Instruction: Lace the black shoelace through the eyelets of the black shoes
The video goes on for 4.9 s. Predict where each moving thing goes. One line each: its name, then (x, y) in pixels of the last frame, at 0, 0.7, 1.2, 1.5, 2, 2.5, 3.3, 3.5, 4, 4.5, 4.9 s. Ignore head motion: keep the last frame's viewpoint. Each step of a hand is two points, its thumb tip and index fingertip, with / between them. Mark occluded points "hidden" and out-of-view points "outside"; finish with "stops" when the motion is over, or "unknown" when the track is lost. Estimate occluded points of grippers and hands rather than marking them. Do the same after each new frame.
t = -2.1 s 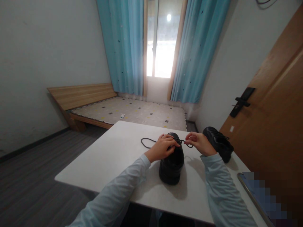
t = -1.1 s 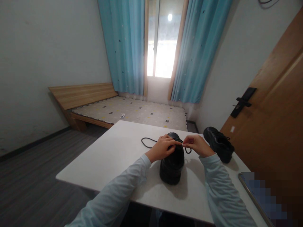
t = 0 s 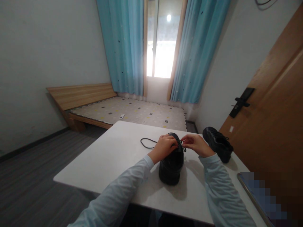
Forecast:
black shoelace: (180, 143) (171, 137) (168, 136) (167, 137) (167, 138) (166, 138) (167, 142) (167, 143) (167, 143) (168, 142) (171, 142)
left hand: (177, 147)/(178, 147) (163, 127)/(163, 129) (158, 124)/(158, 127) (157, 124)/(157, 127) (155, 122)/(155, 126) (151, 121)/(152, 125) (166, 144)/(166, 144) (167, 145)/(167, 144) (169, 146)/(168, 143) (168, 141)/(166, 140) (169, 140)/(167, 137)
right hand: (181, 146)/(181, 142) (178, 142)/(177, 138) (177, 148)/(176, 139) (178, 148)/(176, 140) (178, 149)/(176, 140) (178, 149)/(176, 141) (172, 146)/(171, 145) (171, 146)/(169, 146) (170, 146)/(168, 146) (170, 146)/(172, 148) (176, 146)/(180, 149)

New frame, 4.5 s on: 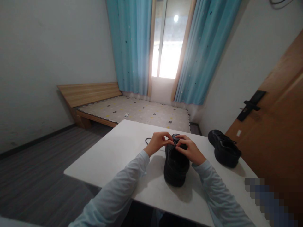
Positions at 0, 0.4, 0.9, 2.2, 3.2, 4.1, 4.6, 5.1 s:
black shoelace: (174, 143) (176, 142) (178, 146) (166, 144) (166, 144) (177, 141) (181, 137) (186, 134)
left hand: (174, 141)/(171, 141) (174, 141)/(173, 137) (175, 154)/(177, 139) (160, 138)/(160, 137) (162, 136)/(162, 136) (178, 140)/(178, 139) (178, 140)/(178, 136) (185, 152)/(190, 146)
right hand: (176, 147)/(177, 149) (183, 147)/(186, 150) (189, 148)/(188, 151) (187, 144)/(187, 142) (189, 136)/(189, 135) (178, 141)/(177, 141) (186, 137)/(188, 138) (197, 135)/(201, 134)

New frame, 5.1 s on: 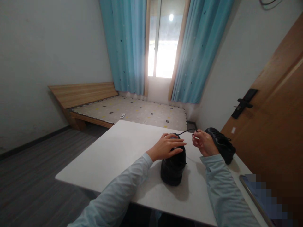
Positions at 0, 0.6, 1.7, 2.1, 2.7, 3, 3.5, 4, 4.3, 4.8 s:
black shoelace: (183, 133) (183, 138) stops
left hand: (182, 152)/(187, 145) (180, 151)/(182, 148) (180, 150)/(182, 148) (180, 147)/(180, 145) (179, 144)/(179, 144) (179, 143)/(178, 143) (180, 141)/(178, 143) (178, 141)/(177, 142) (178, 142)/(178, 143) (180, 141)/(178, 141)
right hand: (193, 134)/(197, 133) (185, 142)/(186, 142) (183, 144)/(185, 145) (182, 144)/(186, 147) (184, 145)/(185, 145) stops

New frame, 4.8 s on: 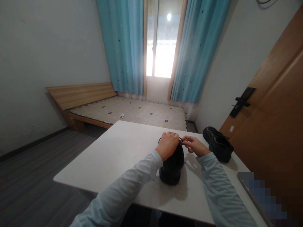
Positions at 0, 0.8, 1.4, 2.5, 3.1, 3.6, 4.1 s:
black shoelace: (181, 140) (173, 139) (169, 138) (167, 140) (167, 139) (167, 143) (167, 144)
left hand: (178, 141)/(176, 140) (161, 127)/(160, 129) (149, 120)/(150, 123) (153, 122)/(152, 123) (155, 125)/(154, 126) (163, 137)/(162, 134) (164, 143)/(166, 143)
right hand: (181, 143)/(182, 142) (183, 134)/(181, 138) (182, 143)/(184, 145) (176, 139)/(176, 139) (178, 139)/(178, 140) (174, 139)/(174, 140) (171, 141)/(171, 143)

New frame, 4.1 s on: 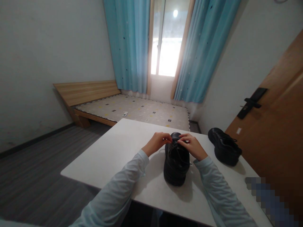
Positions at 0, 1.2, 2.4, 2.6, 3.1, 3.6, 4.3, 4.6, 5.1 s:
black shoelace: (174, 144) (174, 143) (176, 143) (178, 142) (186, 137) (188, 141) (190, 144) (186, 144) (187, 144)
left hand: (171, 142)/(172, 142) (172, 144)/(174, 141) (174, 144)/(175, 143) (175, 143)/(176, 141) (180, 146)/(179, 133) (180, 152)/(179, 135) (180, 152)/(180, 138) (182, 151)/(183, 139) (185, 149)/(185, 147)
right hand: (178, 140)/(177, 143) (177, 143)/(175, 143) (179, 145)/(177, 146) (181, 140)/(181, 143) (195, 129)/(195, 132) (210, 126)/(209, 130) (204, 136)/(203, 137) (192, 145)/(196, 148) (188, 144)/(192, 147)

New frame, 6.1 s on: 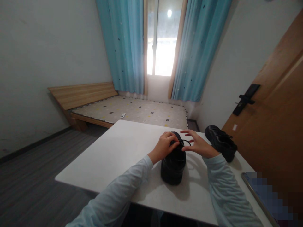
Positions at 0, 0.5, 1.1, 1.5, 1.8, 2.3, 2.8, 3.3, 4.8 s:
black shoelace: (183, 143) (176, 142) (178, 146) (176, 148) (177, 149) (174, 145) stops
left hand: (179, 144)/(179, 143) (175, 136)/(175, 138) (178, 145)/(176, 148) (178, 152)/(176, 153) (178, 153)/(177, 155) (170, 137)/(169, 138) (173, 139)/(170, 140) (168, 137)/(166, 139) (172, 139)/(171, 139)
right hand: (181, 149)/(180, 134) (179, 153)/(175, 135) (180, 153)/(175, 135) (180, 153)/(176, 136) (181, 150)/(176, 136) (177, 136)/(178, 138) (175, 139)/(178, 140) (177, 138)/(181, 140) (179, 138)/(179, 142)

